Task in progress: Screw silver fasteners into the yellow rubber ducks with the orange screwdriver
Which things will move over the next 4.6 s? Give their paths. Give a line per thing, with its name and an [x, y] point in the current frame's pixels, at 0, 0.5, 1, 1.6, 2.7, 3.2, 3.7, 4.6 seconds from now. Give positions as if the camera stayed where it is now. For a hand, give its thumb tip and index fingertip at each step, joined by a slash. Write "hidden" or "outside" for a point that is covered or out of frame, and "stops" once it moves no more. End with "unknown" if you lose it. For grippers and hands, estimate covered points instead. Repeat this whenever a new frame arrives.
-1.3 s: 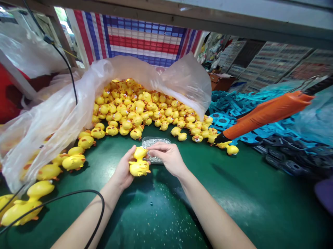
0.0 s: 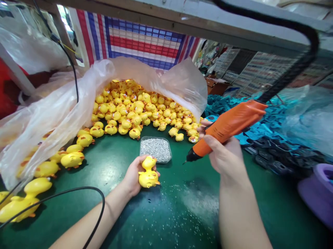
orange electric screwdriver: [229, 125] [245, 149] [239, 159] [232, 156] [235, 178] [225, 155] [261, 121] [261, 121]
yellow rubber duck: [149, 174] [153, 179] [154, 185] [152, 190] [150, 183] [153, 189] outside hidden
yellow rubber duck: [72, 160] [72, 160] [72, 160] [72, 160] [72, 160] [72, 160] [72, 160] [107, 149]
left hand: [147, 157]/[151, 159] [153, 160]/[156, 162] [156, 164]/[160, 171] [158, 168]/[162, 178] [153, 163]/[156, 169] [159, 168]/[162, 175] [104, 201]/[91, 203] [108, 152]/[107, 145]
right hand: [202, 135]/[203, 127] [206, 158]/[199, 140] [194, 161]/[191, 149] [190, 164]/[185, 152] [190, 185]/[181, 162] [199, 176]/[184, 150] [179, 141]/[179, 137] [158, 145]/[157, 147]

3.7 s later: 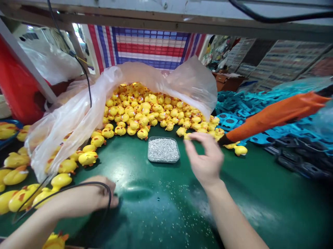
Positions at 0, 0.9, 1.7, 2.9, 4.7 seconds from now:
yellow rubber duck: [88, 158] [117, 149] [156, 162] [156, 159] [159, 173]
left hand: [116, 196]/[105, 197] [118, 152]/[117, 145] [160, 160]/[157, 150] [158, 165]/[158, 151] [167, 169]/[159, 162]
right hand: [185, 141]/[186, 136] [166, 145]/[164, 147] [166, 154]/[165, 159] [161, 159]/[162, 165] unknown

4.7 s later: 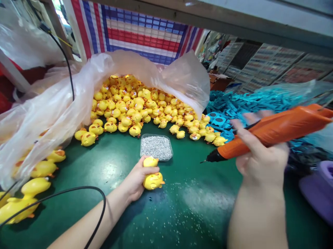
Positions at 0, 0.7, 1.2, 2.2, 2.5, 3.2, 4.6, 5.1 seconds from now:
orange electric screwdriver: hidden [246, 145] [229, 153] [249, 171] [244, 177] [236, 193] [271, 115] [271, 115]
yellow rubber duck: [153, 174] [157, 179] [159, 183] [153, 178] [153, 179] [151, 180] hidden hidden
yellow rubber duck: [88, 139] [88, 139] [88, 139] [88, 139] [88, 139] [88, 139] [103, 147] [148, 160]
left hand: [161, 169]/[152, 161] [168, 176]/[159, 165] [169, 179]/[161, 170] [161, 173]/[153, 164] [162, 174]/[154, 163] [158, 180]/[153, 166] [97, 151]/[96, 142] [152, 157]/[148, 145]

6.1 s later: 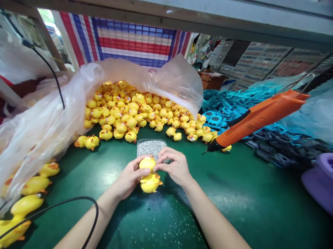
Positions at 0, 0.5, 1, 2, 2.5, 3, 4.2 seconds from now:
orange electric screwdriver: [259, 118] [259, 118] [259, 118] [250, 145] [237, 152] [227, 160] [221, 184]
yellow rubber duck: [149, 176] [145, 174] [138, 165] [144, 181] [142, 179] [142, 184] [142, 188]
left hand: [153, 169]/[153, 157] [147, 162]/[152, 155] [143, 155]/[142, 149] [150, 162]/[154, 165] [149, 161]/[151, 165] [154, 167]/[154, 171] [154, 166]/[156, 170]
right hand: [150, 166]/[156, 166] [151, 165]/[156, 167] [147, 168]/[147, 170] [213, 154]/[210, 135] [198, 156]/[197, 137] [177, 155]/[182, 150] [183, 177]/[187, 161]

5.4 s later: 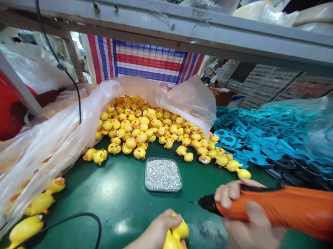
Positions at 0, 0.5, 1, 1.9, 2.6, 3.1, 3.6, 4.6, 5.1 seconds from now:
orange electric screwdriver: [278, 207] [314, 172] stops
yellow rubber duck: [176, 235] outside hidden hidden hidden hidden hidden hidden hidden
yellow rubber duck: hidden hidden hidden hidden hidden hidden [112, 157] [154, 197] [153, 196]
bunch of yellow rubber ducks: [134, 135] [134, 135] [134, 135] [144, 134] [132, 150] [121, 164] [118, 178] stops
left hand: [182, 213]/[175, 221] outside outside [160, 122]/[157, 116] unknown
right hand: [244, 194]/[239, 180] [194, 171]/[213, 165] [177, 171]/[188, 162] [158, 183]/[158, 174] [153, 186]/[151, 177] [151, 186]/[152, 174] [156, 180]/[157, 175] [166, 177]/[162, 177] [169, 178]/[165, 175]

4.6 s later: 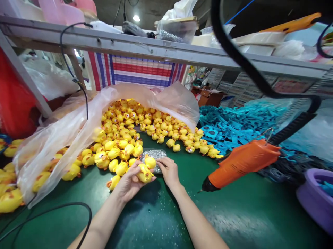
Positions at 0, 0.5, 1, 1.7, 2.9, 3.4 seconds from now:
yellow rubber duck: [146, 170] [145, 170] [147, 181] [144, 182] hidden hidden
left hand: [142, 166]/[139, 164] [140, 166]/[137, 153] [153, 179]/[151, 170] [144, 181]/[146, 172] unknown
right hand: [157, 161]/[154, 162] [158, 160]/[155, 159] [148, 172]/[147, 169] [139, 181]/[139, 179] unknown

